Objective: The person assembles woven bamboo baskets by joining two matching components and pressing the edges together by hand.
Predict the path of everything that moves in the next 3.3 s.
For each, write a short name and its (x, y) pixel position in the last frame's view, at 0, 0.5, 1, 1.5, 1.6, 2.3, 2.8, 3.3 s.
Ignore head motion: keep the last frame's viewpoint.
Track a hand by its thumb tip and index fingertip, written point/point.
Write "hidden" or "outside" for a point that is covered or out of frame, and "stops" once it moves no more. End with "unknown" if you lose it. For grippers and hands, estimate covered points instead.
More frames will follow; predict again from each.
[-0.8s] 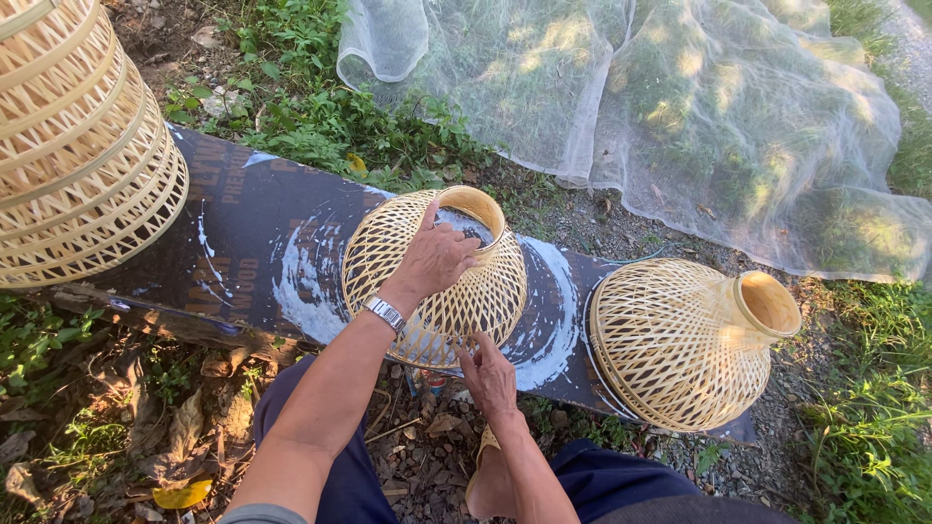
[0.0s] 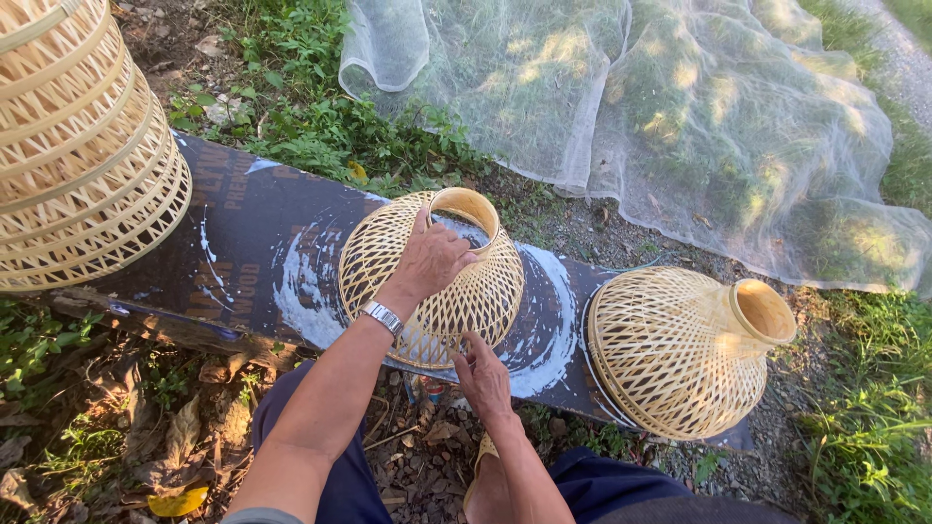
left hand: (474, 258)/(459, 259) (476, 259)/(460, 260) (478, 257)/(461, 258) (478, 258)/(461, 257) (479, 260)/(464, 255) (466, 263)/(464, 248) (466, 263)/(462, 252) (476, 254)/(470, 226)
right hand: (454, 356)/(465, 337) (457, 354)/(467, 344) (451, 357)/(462, 337) (450, 353)/(459, 340) (451, 354)/(459, 341) (465, 359)/(477, 338) (458, 353)/(467, 337) (473, 362)/(487, 341)

